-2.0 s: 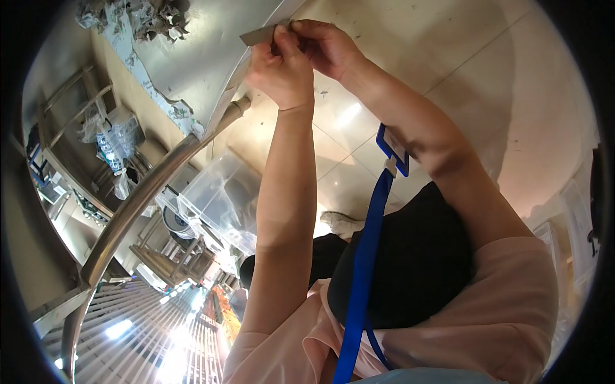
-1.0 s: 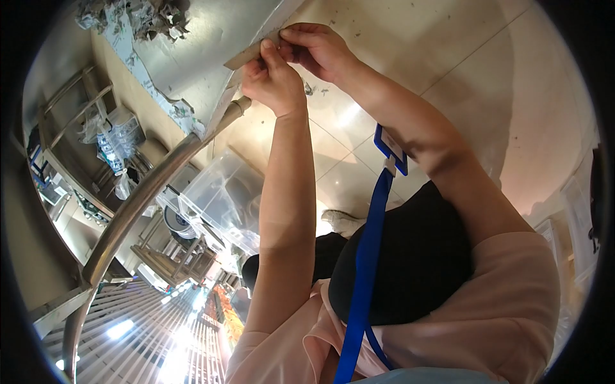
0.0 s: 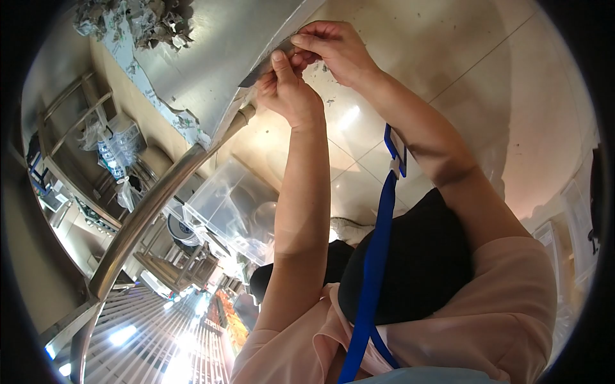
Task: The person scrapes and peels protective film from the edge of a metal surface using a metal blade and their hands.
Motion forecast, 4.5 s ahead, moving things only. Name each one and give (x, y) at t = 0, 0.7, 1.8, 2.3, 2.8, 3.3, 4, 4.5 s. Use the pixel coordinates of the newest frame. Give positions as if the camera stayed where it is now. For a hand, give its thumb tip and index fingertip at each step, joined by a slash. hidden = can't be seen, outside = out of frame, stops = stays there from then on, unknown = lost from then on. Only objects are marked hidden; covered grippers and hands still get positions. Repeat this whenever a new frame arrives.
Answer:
flat metal utility blade: (267, 63) (270, 62) (260, 130) (257, 133) (253, 131) (258, 95) (270, 66) (267, 68)
small scrap of protective film: hidden hidden (277, 48) (293, 59) (297, 85) (305, 86) hidden hidden
left hand: (273, 54)/(293, 55) (274, 52)/(296, 58) (261, 126)/(267, 122) (257, 130)/(262, 126) (252, 128)/(257, 124) (260, 93)/(265, 89) (274, 60)/(282, 59) (270, 62)/(279, 62)
right hand: (296, 38)/(292, 41) (295, 35)/(293, 39) (283, 43)/(285, 47) (295, 64)/(300, 66) (300, 82)/(302, 78) (311, 89)/(308, 80) (287, 48)/(288, 54) (283, 49)/(285, 56)

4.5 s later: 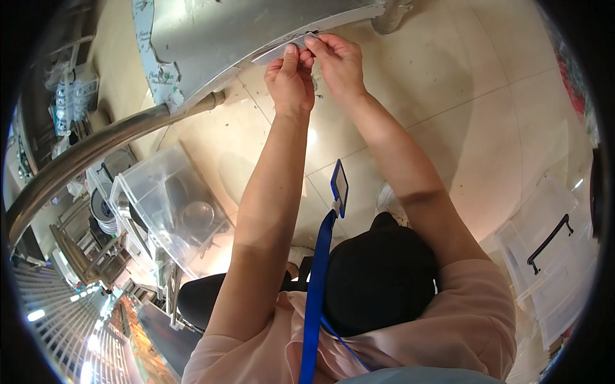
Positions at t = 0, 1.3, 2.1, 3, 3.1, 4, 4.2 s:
flat metal utility blade: (283, 50) (285, 49) (293, 47) stops
left hand: (288, 47)/(295, 51) (290, 44)/(298, 50) (291, 43)/(306, 47) (285, 48)/(303, 44) (286, 49)/(303, 44) (294, 47)/(312, 34) (290, 49)/(305, 39)

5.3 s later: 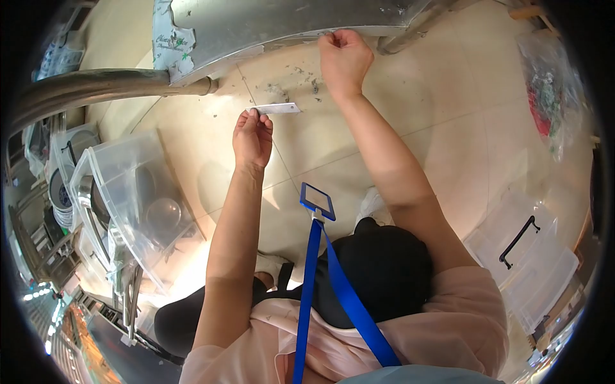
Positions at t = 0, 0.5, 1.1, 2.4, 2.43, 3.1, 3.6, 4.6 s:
flat metal utility blade: (275, 108) (265, 113) (296, 71) (307, 43) stops
left hand: (251, 110)/(254, 112) (244, 114)/(245, 118) (265, 75)/(267, 76) (293, 48)/(299, 51) (293, 48)/(300, 51) (304, 49)/(314, 49) (293, 50)/(299, 49) (295, 51)/(311, 44)
right hand: (327, 36)/(328, 39) (309, 65)/(312, 66) (313, 77)/(308, 76) (327, 36)/(322, 42) (327, 36)/(322, 42) (326, 35)/(326, 35) (328, 39)/(322, 46) (321, 37)/(323, 39)

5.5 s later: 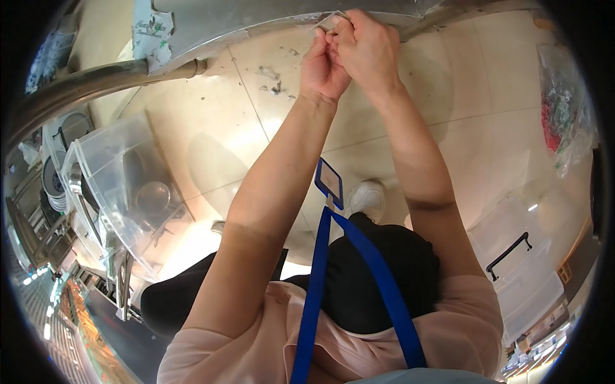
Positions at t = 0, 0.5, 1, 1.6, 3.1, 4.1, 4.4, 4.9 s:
flat metal utility blade: (331, 21) (332, 22) (325, 19) (292, 38) (279, 28) (285, 27) (286, 28) (277, 69)
left hand: (315, 30)/(331, 32) (315, 34)/(333, 25) (314, 28)/(333, 18) (272, 43)/(281, 38) (270, 33)/(275, 30) (271, 30)/(276, 27) (271, 30)/(277, 27) (251, 75)/(253, 78)
right hand: (335, 18)/(339, 25) (339, 22)/(348, 29) (329, 20)/(338, 23) (308, 34)/(308, 35) (303, 21)/(303, 25) (309, 21)/(306, 26) (309, 22)/(307, 25) (289, 68)/(294, 54)

